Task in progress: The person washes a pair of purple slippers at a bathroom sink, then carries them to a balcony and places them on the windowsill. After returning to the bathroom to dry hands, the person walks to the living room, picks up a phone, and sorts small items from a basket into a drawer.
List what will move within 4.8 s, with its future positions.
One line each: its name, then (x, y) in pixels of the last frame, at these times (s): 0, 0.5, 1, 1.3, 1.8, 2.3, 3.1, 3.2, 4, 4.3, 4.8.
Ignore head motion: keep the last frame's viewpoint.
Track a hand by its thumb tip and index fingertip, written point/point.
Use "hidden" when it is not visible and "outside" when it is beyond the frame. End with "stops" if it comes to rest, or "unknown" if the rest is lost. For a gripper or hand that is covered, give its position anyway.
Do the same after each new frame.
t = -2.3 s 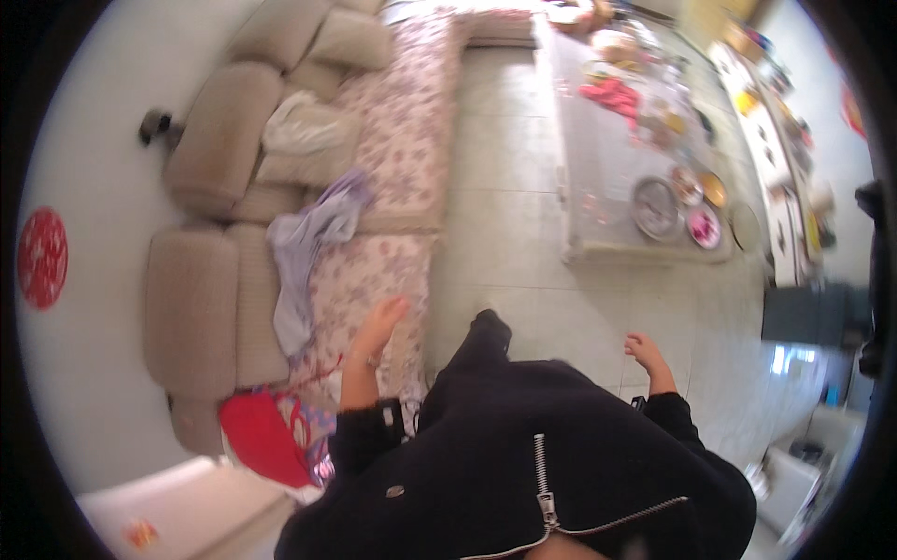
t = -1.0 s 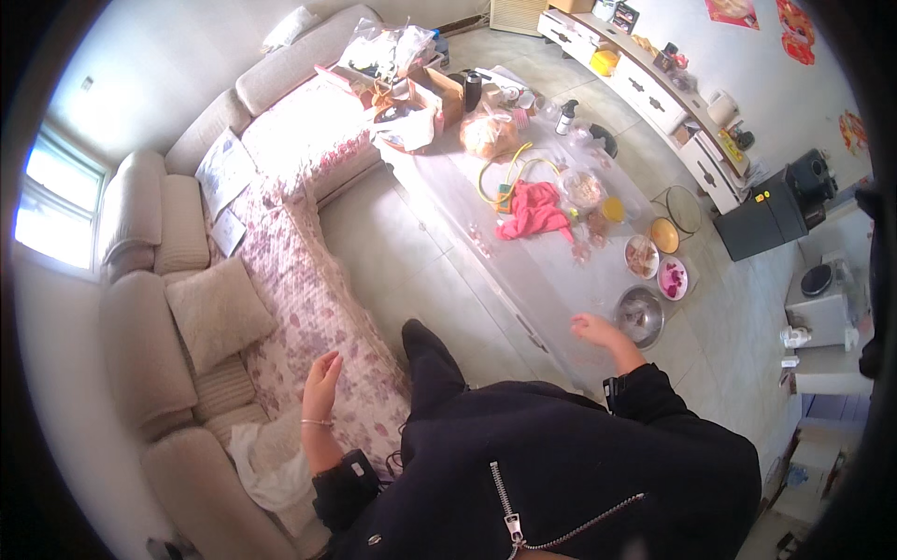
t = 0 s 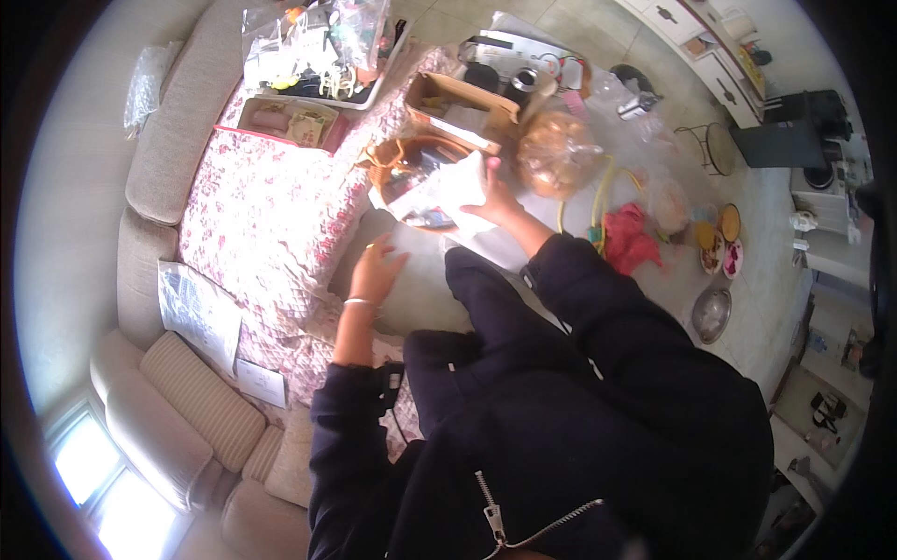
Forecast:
white tissue pack: (446, 189) (507, 204) (520, 195) stops
silver foil sachet: hidden (442, 202) (416, 203) (403, 255) (423, 261) (416, 266) (416, 265) stops
thin red brush in wrapper: hidden (459, 207) (459, 207) (445, 203) (410, 225) (402, 238) (405, 239) stops
small green cup: hidden hidden hidden hidden hidden hidden (504, 218) (505, 218) (479, 213) (480, 205) (472, 205)
left hand: (408, 259)/(388, 236) (450, 215)/(418, 185) (417, 217)/(406, 201) (395, 263)/(394, 247) (409, 258)/(420, 247) (402, 274)/(403, 258) (404, 274)/(403, 258) stops
right hand: (463, 211)/(496, 163) (510, 229)/(529, 206) (526, 238)/(549, 226) (463, 230)/(462, 219) (452, 252)/(449, 247) (463, 214)/(467, 215) (499, 196)/(491, 205) (501, 195)/(491, 203) (482, 196)/(470, 202) stops

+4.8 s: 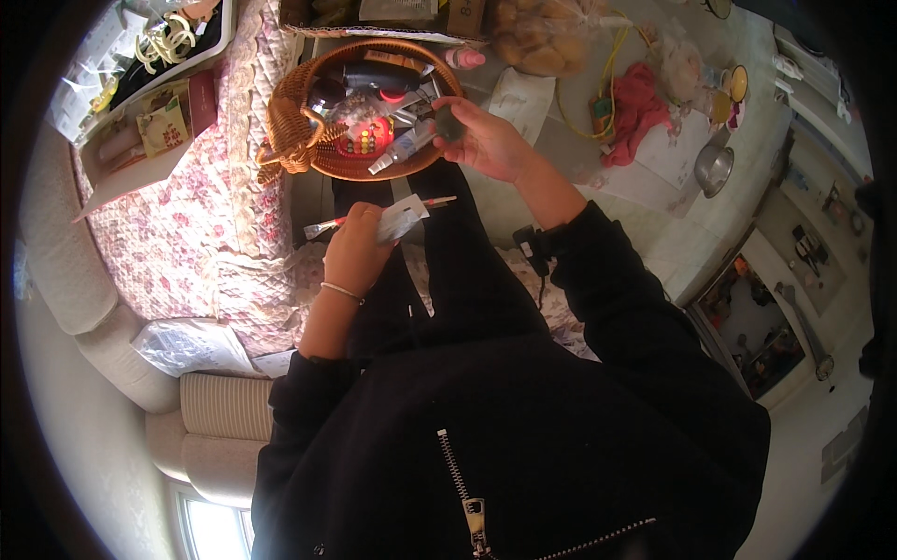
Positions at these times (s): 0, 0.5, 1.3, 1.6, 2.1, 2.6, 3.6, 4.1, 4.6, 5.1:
silver foil sachet: (401, 218) (405, 221) (390, 174) (378, 178) (375, 171) (380, 178) (380, 185) (426, 155) (410, 134) (404, 145)
thin red brush in wrapper: (381, 216) (384, 218) (374, 190) (371, 180) (372, 182) (374, 183) (361, 191) (414, 158) (387, 111) (357, 105)
small green cup: (448, 123) hidden hidden hidden hidden hidden hidden (457, 128) (473, 121) (463, 128)
small clear spray bottle: (402, 147) (402, 147) (418, 165) (419, 135) hidden hidden hidden hidden hidden hidden
left hand: (394, 238)/(381, 218) (397, 241)/(386, 220) (362, 200)/(375, 141) (358, 201)/(356, 155) (361, 196)/(339, 123) (369, 206)/(349, 148) (370, 212)/(356, 179) (408, 181)/(405, 142) (386, 154)/(387, 107) (384, 141)/(372, 92)
right hand: (454, 106)/(438, 114) (409, 127)/(414, 112) (425, 162)/(421, 156) (432, 136)/(425, 129) (389, 141)/(377, 98) (388, 150)/(377, 113) (406, 146)/(404, 111) (442, 133)/(440, 112) (454, 124)/(453, 109) (412, 126)/(404, 93)

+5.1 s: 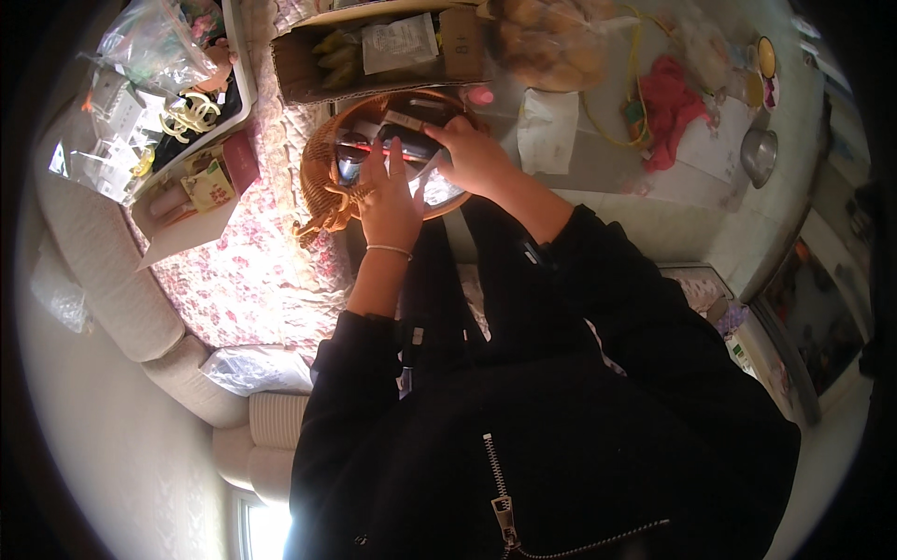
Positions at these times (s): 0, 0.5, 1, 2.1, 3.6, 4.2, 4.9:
small green cup: (492, 160) (484, 168) (476, 175) hidden hidden (665, 303) hidden
left hand: (417, 183)/(396, 139) (411, 197)/(390, 154) (391, 216)/(381, 202) (439, 264)/(425, 228) (582, 358)/(575, 351) (662, 309)/(659, 299) (642, 168)/(660, 151)
right hand: (444, 163)/(431, 131) (455, 157)/(450, 140) (465, 187)/(464, 173) (446, 179)/(463, 213) (637, 353)/(623, 332) (619, 371)/(616, 361) (614, 238)/(615, 229)

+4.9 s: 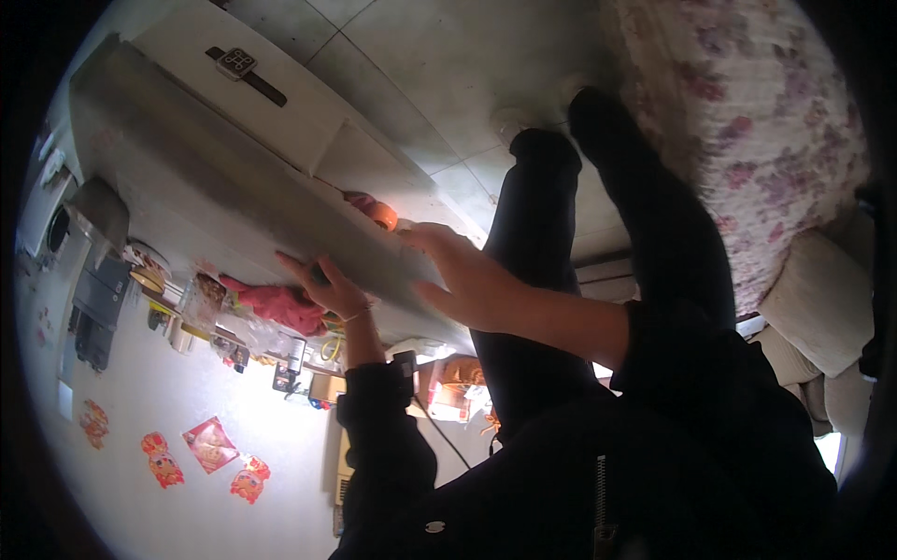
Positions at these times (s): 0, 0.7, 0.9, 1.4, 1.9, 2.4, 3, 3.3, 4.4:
small green cup: hidden hidden hidden hidden (323, 305) (326, 301) (340, 267) (344, 260) (347, 270)
grey plastic table cover: (238, 210) (175, 213) (160, 212) (203, 243) stops
white wooden drawer: (241, 73) (241, 73) (241, 73) (241, 73) (241, 73) (241, 73) (257, 58) (262, 51) outside
left hand: (319, 256)/(283, 253) (316, 287)/(315, 277) (321, 292)/(315, 280) (318, 302)/(303, 286) (308, 308)/(287, 290) (319, 287)/(306, 283) (335, 249)/(322, 255) (341, 242)/(326, 250) (344, 252)/(333, 265)
right hand: (418, 290)/(407, 244) (317, 298)/(283, 278) (328, 319)/(276, 306) (360, 341)/(309, 338) (435, 350)/(392, 358) (318, 209)/(299, 201) (248, 68)/(272, 40) (230, 57)/(251, 38) outside

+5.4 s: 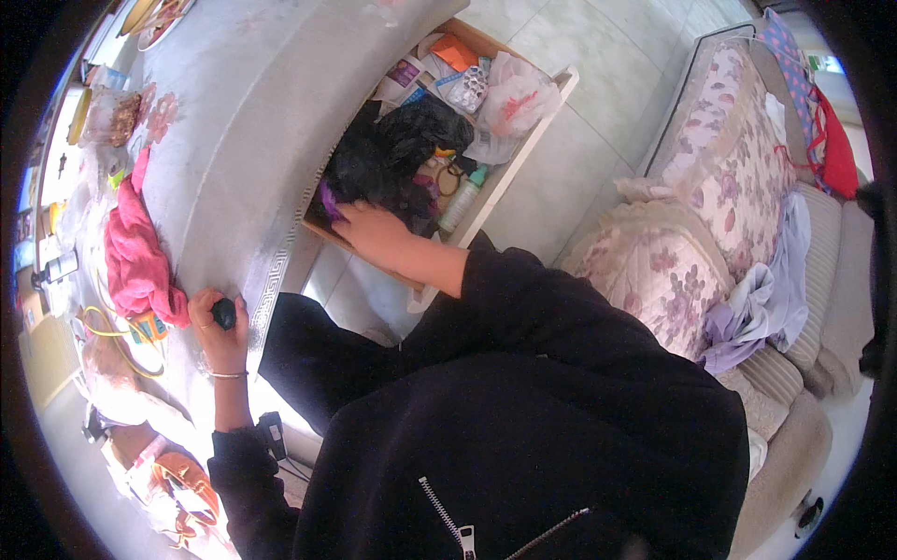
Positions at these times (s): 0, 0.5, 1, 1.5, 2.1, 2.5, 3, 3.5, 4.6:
purple cloth: (332, 200) (309, 243) stops
white plastic bag with red print: (513, 104) (513, 104) (479, 128) (456, 178) (463, 173) stops
orange packet: (453, 53) (453, 53) (453, 53) (453, 53) (453, 53) (453, 53) (453, 53) (492, 50) (346, 209)
left hand: (236, 299)/(216, 295) (238, 300)/(218, 298) (235, 302)/(217, 298) (235, 301)/(216, 298) (235, 303)/(217, 297) (235, 307)/(217, 302) (237, 312)/(219, 307) (237, 308)/(221, 304) (348, 225)/(343, 221)
right hand: (350, 234)/(342, 225) (433, 152)/(429, 126) (460, 169)/(457, 156) (423, 234)/(427, 199) (469, 167)/(482, 121) (440, 120)/(447, 82) (445, 111)/(447, 91) (483, 75)/(491, 72) (407, 124)/(415, 126)

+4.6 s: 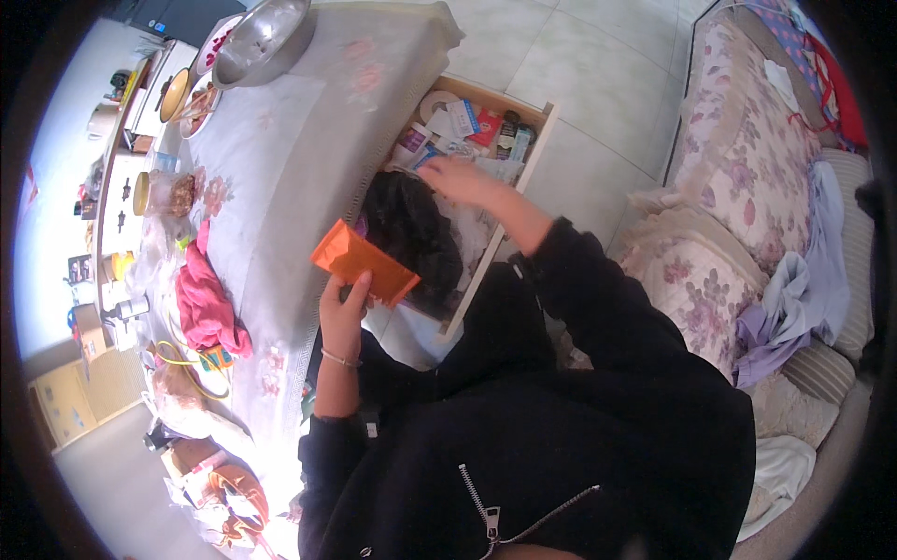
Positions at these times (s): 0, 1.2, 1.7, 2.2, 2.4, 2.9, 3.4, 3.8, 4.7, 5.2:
orange packet: (364, 263) (244, 248) stops
blister pack of yellow pills: hidden (349, 240) (303, 348) (306, 359) (309, 363) (313, 359) (305, 363) (307, 364) (297, 355) (314, 355)
left hand: (371, 275)/(369, 272) (258, 284)/(242, 274) (307, 334)/(312, 317) (304, 346)/(311, 334) (301, 345)/(312, 333) (310, 339)/(325, 328) (299, 343)/(315, 330) (299, 343)/(312, 329) (285, 342)/(299, 328) (306, 335)/(323, 324)
right hand: (416, 183)/(428, 182) (385, 229)/(372, 214) (328, 332)/(323, 319) (333, 340)/(320, 342) (334, 341)/(329, 345) (338, 350)/(339, 352) (329, 352)/(340, 366) (334, 355)/(341, 364) (339, 310)/(334, 354) (342, 361)/(341, 364)

